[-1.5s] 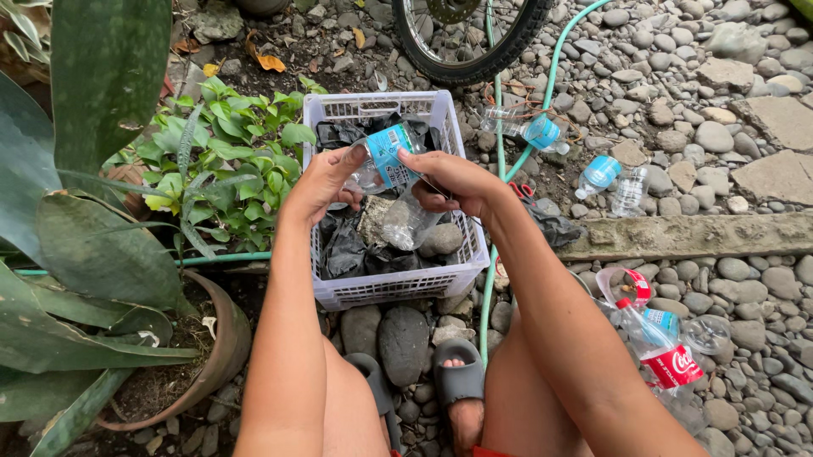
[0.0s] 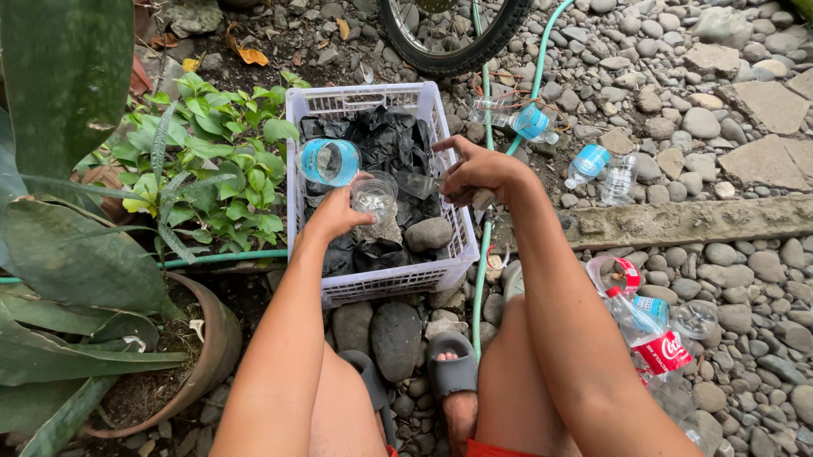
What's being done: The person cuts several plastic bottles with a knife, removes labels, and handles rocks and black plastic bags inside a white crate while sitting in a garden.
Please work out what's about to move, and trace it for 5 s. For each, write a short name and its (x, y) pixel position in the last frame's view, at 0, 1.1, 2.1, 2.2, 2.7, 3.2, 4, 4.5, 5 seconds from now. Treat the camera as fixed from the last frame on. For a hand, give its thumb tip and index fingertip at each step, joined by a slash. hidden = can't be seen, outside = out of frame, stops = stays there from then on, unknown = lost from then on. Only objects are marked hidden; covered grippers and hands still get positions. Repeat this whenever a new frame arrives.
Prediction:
cut clear plastic bottle with blue label: (356, 185) (361, 160) (373, 174) (373, 175) (376, 188) (373, 180) stops
large steel knife: (451, 171) (437, 113) (396, 150) (394, 152) (386, 144) (370, 153) stops
smooth gray oval stone: (428, 234) (428, 234) (428, 234) (428, 234) (428, 234) (428, 233) (420, 86) (385, 84) (420, 144)
left hand: (374, 223)/(370, 180) (377, 206)/(360, 163) (387, 220)/(372, 175) (388, 220)/(372, 172) (390, 171)/(383, 163) (376, 158)/(379, 158) stops
right hand: (448, 192)/(435, 151) (470, 109)/(472, 97) (381, 150)/(400, 141) (378, 156)/(395, 146) (360, 151)/(384, 137) (423, 239)/(429, 212) (416, 116)/(438, 54) (377, 123)/(397, 41) (409, 154)/(426, 124)

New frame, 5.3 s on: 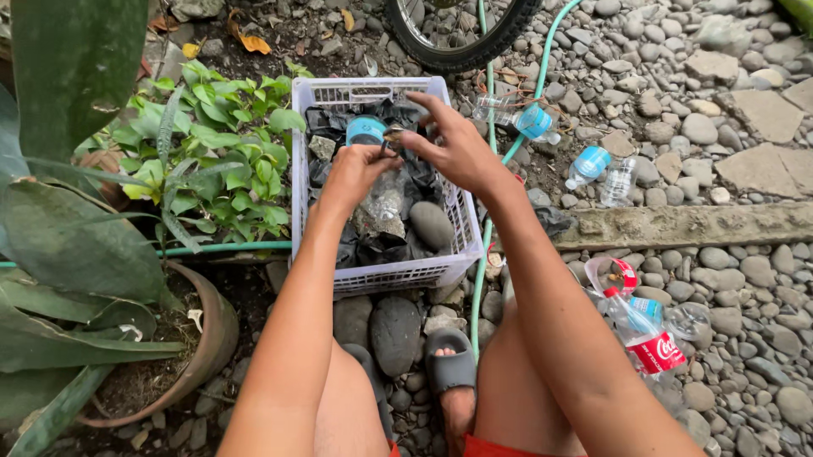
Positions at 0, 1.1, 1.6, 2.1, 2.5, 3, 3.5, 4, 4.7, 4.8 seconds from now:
cut clear plastic bottle with blue label: (381, 175) (328, 125) (304, 129) (328, 130) (377, 183) (380, 192) (386, 204) (396, 179) (375, 164) (375, 163)
large steel knife: (389, 147) (374, 173) (371, 165) (392, 155) (398, 184) (387, 185) (382, 178) (378, 158) stops
smooth gray oval stone: (432, 226) (432, 226) (432, 226) (432, 226) (432, 226) (432, 226) (432, 226) (428, 228) (425, 148) (429, 95)
left hand: (395, 165)/(398, 160) (306, 134)/(322, 140) (281, 126)/(313, 131) (316, 136)/(345, 149) (354, 180)/(371, 206) (374, 228)/(363, 157) (389, 186)/(387, 173) (382, 167)/(382, 160) stops
right hand: (407, 154)/(413, 121) (390, 188)/(390, 183) (380, 166)/(388, 174) (395, 155)/(410, 145) (393, 167)/(403, 160) (374, 175)/(381, 170) (376, 168)/(384, 162) (424, 229)/(434, 209) (418, 163)/(430, 138) (420, 116)/(447, 66)

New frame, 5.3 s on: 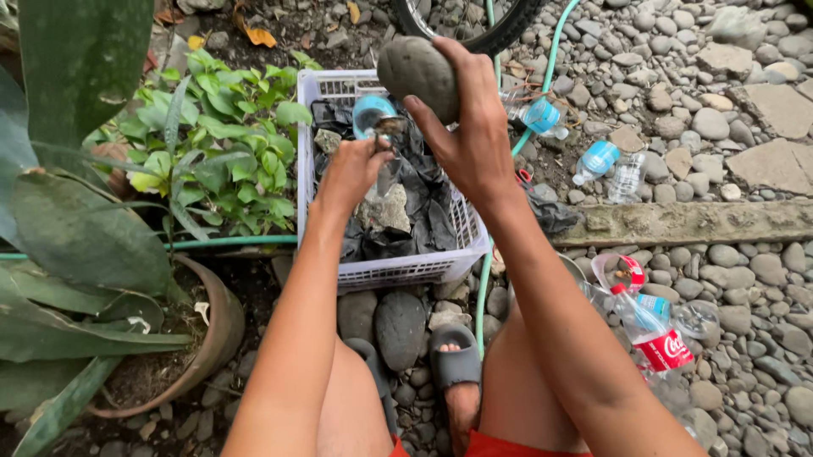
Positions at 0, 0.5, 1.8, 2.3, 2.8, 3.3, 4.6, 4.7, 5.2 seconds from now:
cut clear plastic bottle with blue label: (381, 152) (381, 146) (372, 145) (413, 148) (312, 111) (308, 115) (415, 139) (398, 138) (372, 108)
large steel knife: (385, 142) (388, 136) (372, 135) (415, 169) (375, 164) (357, 164) (428, 52) (397, 60) (402, 55)
smooth gray oval stone: (420, 79) (422, 64) (436, 170) (419, 208) stops
left hand: (388, 150)/(386, 144) (392, 144)/(388, 140) (378, 145)/(377, 138) (396, 170)/(391, 149) (286, 114)/(326, 117) (283, 111)/(318, 116) (360, 105)/(384, 97) (355, 106)/(376, 111) (328, 100)/(361, 104)
right hand: (412, 103)/(442, 42) (414, 94)/(452, 34) (429, 150)/(443, 131) (426, 177)/(436, 176) (388, 186)/(400, 173) (377, 188)/(382, 183) (434, 100)/(422, 99) (418, 105)/(407, 106) (419, 116)/(410, 86)

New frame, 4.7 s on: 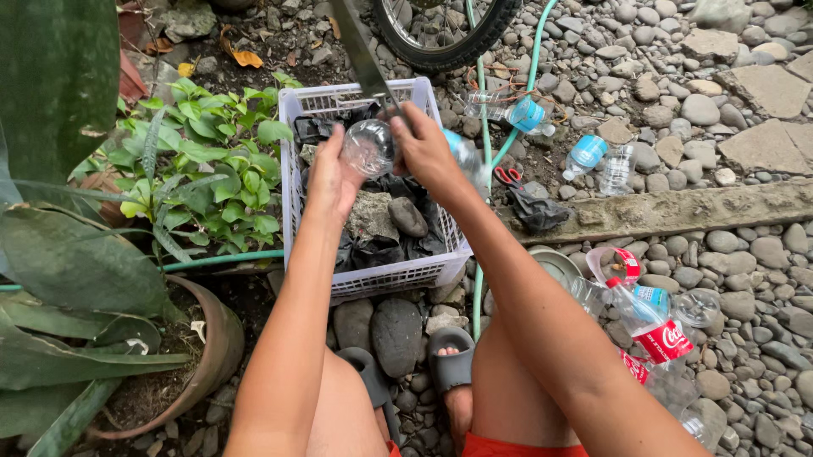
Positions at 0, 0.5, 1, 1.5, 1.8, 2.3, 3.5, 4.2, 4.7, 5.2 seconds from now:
cut clear plastic bottle with blue label: (381, 150) (358, 122) (288, 107) (285, 99) (280, 102) (276, 101) (285, 93) (283, 101) (280, 98) (301, 95)
large steel knife: (371, 76) (371, 72) (377, 135) (373, 156) (374, 153) (376, 163) (377, 185) (362, 175) (361, 178) (360, 192)
left hand: (336, 122)/(359, 126) (309, 119)/(341, 121) (253, 110)/(290, 109) (246, 111)/(276, 108) (248, 112)/(274, 111) (266, 112)/(272, 111) (260, 112)/(283, 110) (259, 110)/(280, 113) (273, 112)/(284, 114) (284, 113)/(292, 111)
right hand: (394, 117)/(385, 119) (393, 127)/(382, 100) (394, 156)/(404, 148) (391, 164)/(406, 160) (391, 164)/(405, 159) (393, 169)/(404, 169) (379, 180)/(390, 198) (369, 180)/(386, 182) (369, 183)/(381, 184) (364, 194)/(378, 211)

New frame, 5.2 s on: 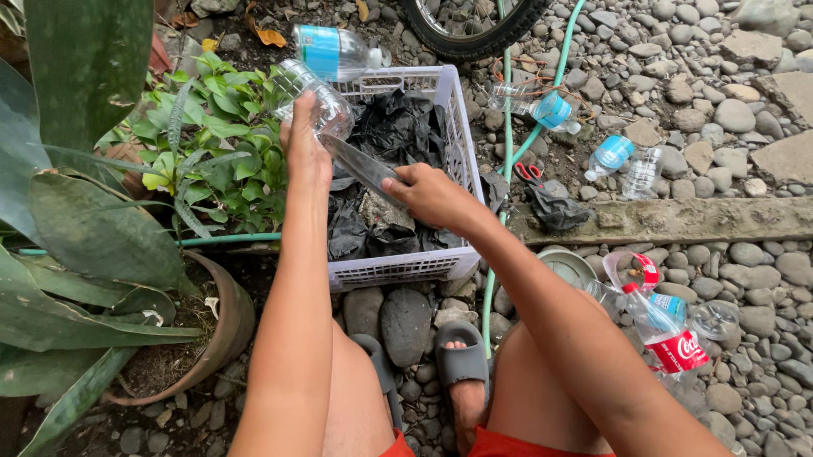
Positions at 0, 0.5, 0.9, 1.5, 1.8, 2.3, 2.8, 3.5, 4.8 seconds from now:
cut clear plastic bottle with blue label: (321, 77) (306, 74) (354, 88) (562, 146) (617, 228) stops
large steel knife: (379, 179) (424, 129) (438, 113) (535, 68) (546, 104) (520, 123) (552, 159) (544, 146) (325, 126)
cut clear plastic bottle with blue label: (626, 164) (626, 164) (626, 164) (626, 164) (626, 164) (626, 164) (626, 164) (618, 140) (363, 160)
left hand: (306, 94)/(313, 92) (273, 88)/(316, 85) (358, 120)/(347, 105) (537, 165)/(537, 142) (513, 132)/(516, 151) (522, 134)/(505, 149) (561, 156)/(545, 171) (551, 150)/(537, 166) (336, 133)/(340, 158)
right hand: (382, 181)/(395, 200) (421, 145)/(422, 155) (431, 126)/(438, 131) (534, 103)/(539, 101) (542, 125)/(545, 130) (545, 150)/(547, 148) (570, 179)/(583, 172) (568, 144)/(582, 133) (387, 153)/(401, 162)

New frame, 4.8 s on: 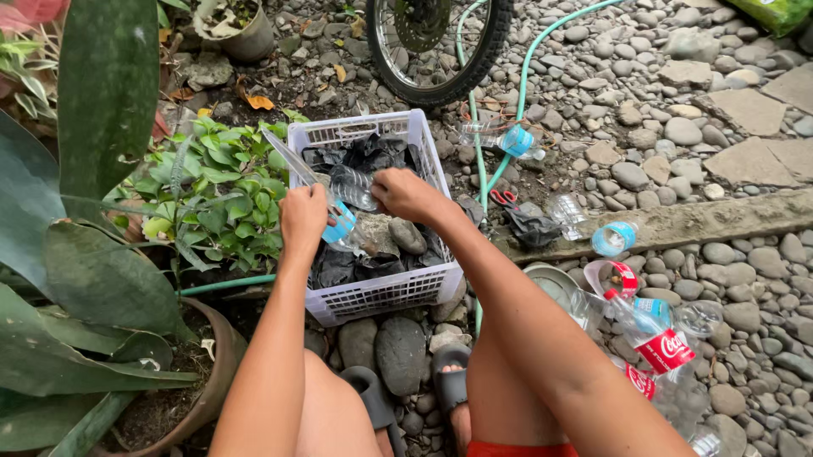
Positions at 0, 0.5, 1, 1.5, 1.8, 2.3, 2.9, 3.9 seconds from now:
large steel knife: (305, 174) (372, 173) (376, 138) (377, 143) (388, 152) (360, 180) (353, 187) (347, 195)
cut clear plastic bottle with blue label: (346, 204) (330, 213) (337, 190) (358, 199) (357, 199) (360, 208) (360, 209) (368, 216)
left hand: (317, 179)/(324, 201) (340, 210)/(285, 204) (335, 221)/(325, 205) (347, 232)/(326, 211) (348, 230)/(323, 209) (359, 236)/(336, 214) (362, 235)/(339, 216) (348, 192)/(348, 184)
right hand: (368, 192)/(382, 198) (380, 183)/(390, 186) (397, 139)/(395, 140) (396, 141)/(412, 135) (403, 135)/(419, 129) (338, 166)/(359, 159) (331, 177)/(352, 167) (406, 254)/(433, 248)

